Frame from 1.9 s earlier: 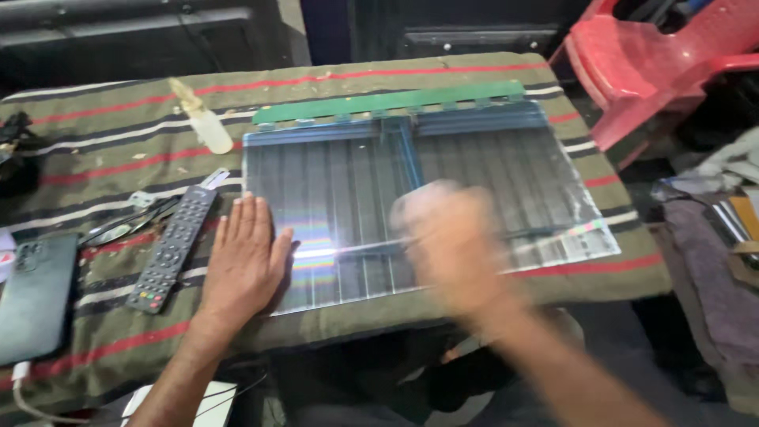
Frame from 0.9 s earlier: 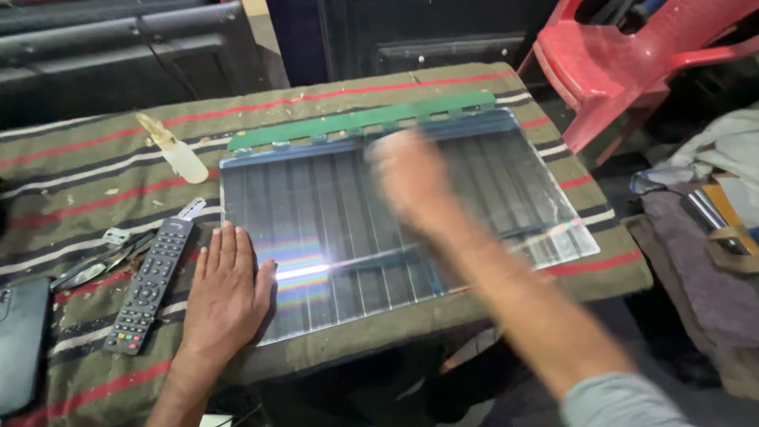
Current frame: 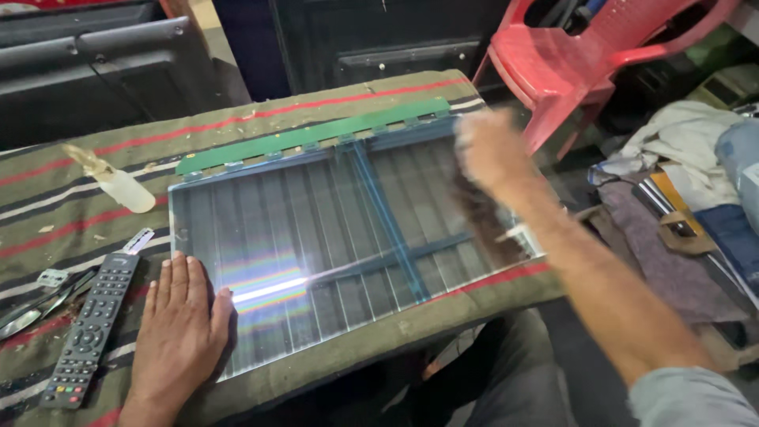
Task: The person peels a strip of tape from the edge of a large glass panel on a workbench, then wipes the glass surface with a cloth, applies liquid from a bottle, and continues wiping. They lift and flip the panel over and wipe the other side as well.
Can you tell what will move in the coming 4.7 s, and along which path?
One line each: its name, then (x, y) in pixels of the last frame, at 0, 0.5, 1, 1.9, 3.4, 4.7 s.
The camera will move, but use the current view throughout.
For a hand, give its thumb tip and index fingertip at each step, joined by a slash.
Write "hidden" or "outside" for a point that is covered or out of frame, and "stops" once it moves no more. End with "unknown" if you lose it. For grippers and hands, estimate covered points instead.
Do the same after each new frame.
pale pink cloth: (466, 133) (456, 205) (523, 202) outside (491, 228) (494, 222)
small squeeze bottle with nozzle: (117, 184) (117, 184) (117, 184) (117, 184) (182, 193) (306, 282)
left hand: (228, 298)/(192, 261) (226, 302)/(189, 261) (223, 293)/(188, 259) (164, 311)/(140, 266) (214, 207)/(186, 179) (266, 297)/(275, 274)
right hand: (469, 142)/(466, 139) (455, 233)/(459, 212) (519, 217)/(523, 206) outside (478, 253)/(492, 235) (492, 236)/(500, 201)

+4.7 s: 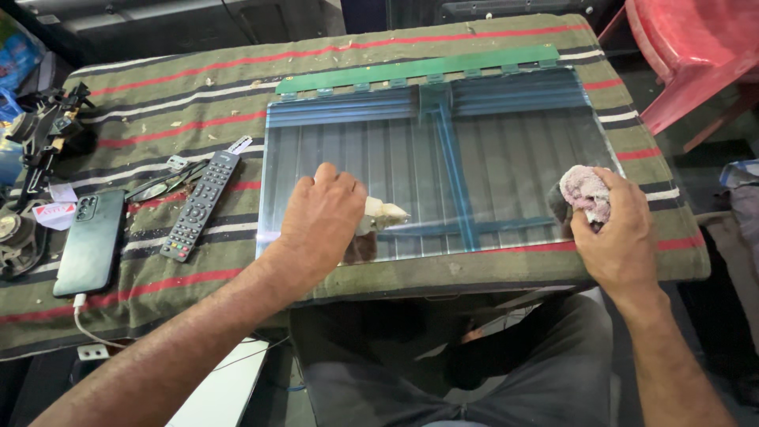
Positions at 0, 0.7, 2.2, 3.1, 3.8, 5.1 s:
pale pink cloth: (585, 192) (584, 194) (696, 188) (689, 190) (686, 191) (669, 188)
small squeeze bottle with nozzle: (372, 212) (376, 206) (513, 194) (530, 203) (569, 192) (480, 155)
left hand: (335, 220)/(346, 201) (334, 215)/(346, 195) (461, 197)/(473, 181) (479, 198)/(484, 190) (515, 183)/(520, 173) (450, 179)/(452, 159)
right hand: (578, 207)/(598, 169) (577, 209)/(594, 171) (726, 182)/(735, 161) (716, 184)/(728, 160) (711, 184)/(721, 165) (675, 184)/(702, 159)

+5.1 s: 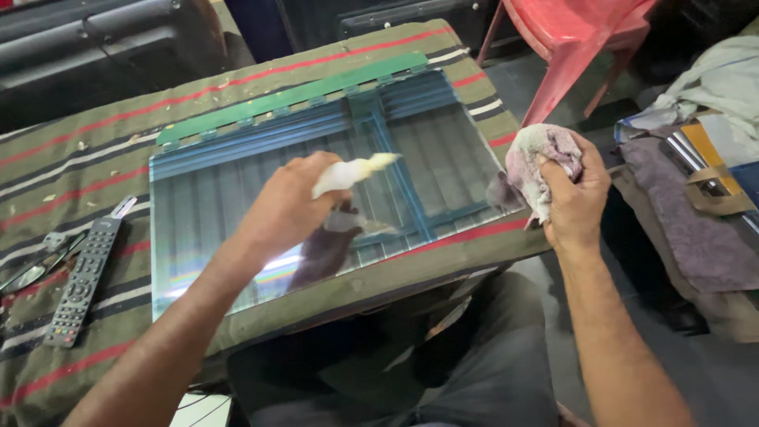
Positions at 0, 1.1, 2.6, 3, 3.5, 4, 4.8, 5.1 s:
pale pink cloth: (540, 164) (499, 177) (485, 199) (382, 225) (308, 274) (397, 238) (231, 307) (286, 229)
small squeeze bottle with nozzle: (349, 173) (119, 127) (107, 140) stops
left hand: (342, 197)/(340, 177) (151, 132)/(126, 133) (200, 313)/(174, 284) (206, 315)/(164, 282) (201, 316)/(152, 282) (202, 318)/(157, 283) (201, 316)/(156, 282) (205, 311)/(157, 277)
right hand: (543, 160)/(558, 134) (495, 191)/(499, 163) (458, 197)/(464, 198) (386, 232)/(403, 216) (317, 290)/(317, 279) (397, 241)/(394, 234) (263, 314)/(247, 300) (286, 233)/(301, 230)

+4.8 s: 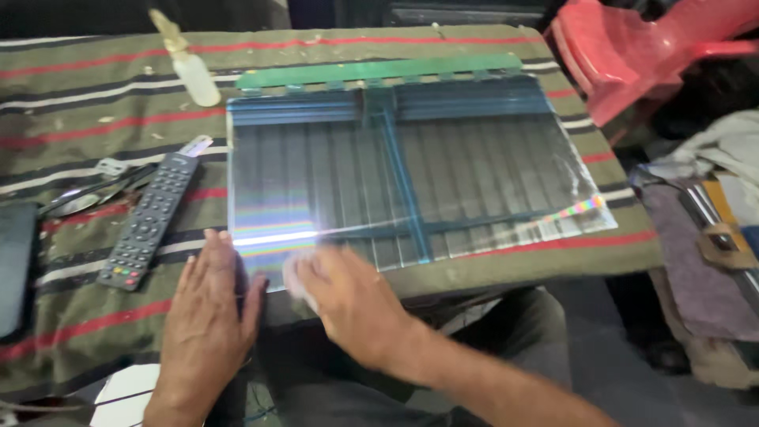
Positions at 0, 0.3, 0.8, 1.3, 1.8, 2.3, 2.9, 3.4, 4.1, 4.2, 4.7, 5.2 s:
pale pink cloth: (299, 275) (367, 204) (280, 282) (309, 206) (258, 212) (302, 205) (255, 246) (261, 281) (295, 259) (288, 188) (253, 201) (268, 247)
left hand: (260, 280)/(220, 235) (266, 275)/(223, 229) (258, 281)/(224, 233) (261, 283)/(223, 233) (261, 282)/(224, 234) (260, 283)/(221, 233) (261, 305)/(243, 289) (262, 310)/(242, 293) (271, 311)/(246, 294) (274, 314)/(247, 295) (280, 315)/(245, 298) (281, 314)/(246, 296)
right hand: (332, 289)/(316, 271) (369, 208)/(382, 209) (315, 267)/(282, 259) (333, 253)/(293, 252) (296, 220)/(269, 209) (320, 238)/(279, 224) (292, 250)/(254, 245) (279, 278)/(242, 269) (315, 258)/(274, 255) (300, 229)/(269, 220) (281, 216)/(256, 210) (289, 234)/(253, 231)

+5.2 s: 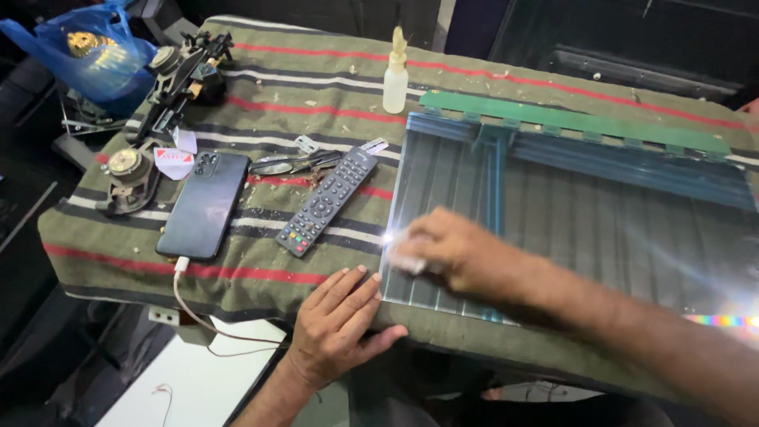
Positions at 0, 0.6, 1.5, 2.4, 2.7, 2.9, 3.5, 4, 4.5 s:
pale pink cloth: (404, 256) (420, 138) (454, 169) (510, 230) (524, 244) (416, 279) (402, 267) (720, 299) (714, 300)
left hand: (399, 323)/(375, 295) (400, 324)/(375, 298) (401, 323)/(376, 294) (398, 319)/(373, 295) (399, 317)/(375, 292) (383, 308)/(380, 284) (387, 255)/(395, 211) (387, 261)/(391, 220) (385, 264)/(391, 221)
right hand: (426, 251)/(397, 237) (430, 160)/(410, 144) (458, 189)/(455, 180) (514, 250)/(509, 259) (519, 263)/(509, 259) (416, 289)/(415, 261) (405, 295)/(406, 271) (707, 305)/(703, 309) (706, 306)/(706, 306)

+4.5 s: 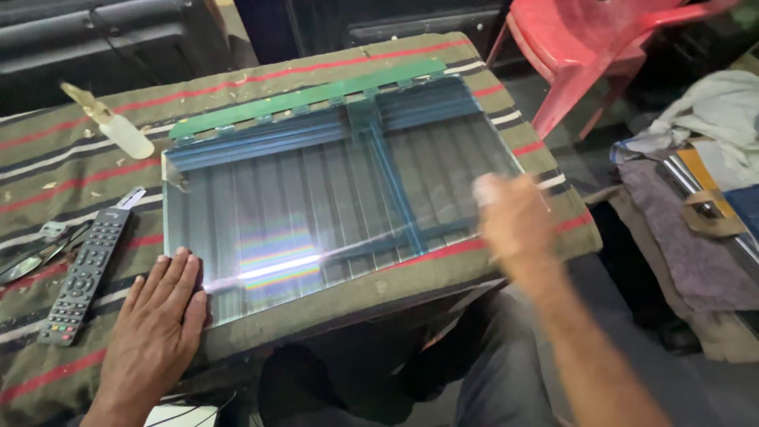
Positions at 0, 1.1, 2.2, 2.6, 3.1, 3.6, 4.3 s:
pale pink cloth: (487, 189) (287, 206) (496, 99) (241, 204) (460, 108) (488, 181) (561, 162)
left hand: (203, 300)/(193, 258) (205, 300)/(193, 259) (211, 298)/(199, 259) (208, 298)/(196, 259) (210, 299)/(197, 259) (208, 298)/(196, 257) (139, 115)/(76, 105)
right hand: (483, 196)/(487, 196) (302, 212)/(301, 207) (490, 106)/(497, 91) (259, 214)/(252, 207) (453, 100)/(471, 103) (488, 194)/(490, 185) (559, 146)/(562, 156)

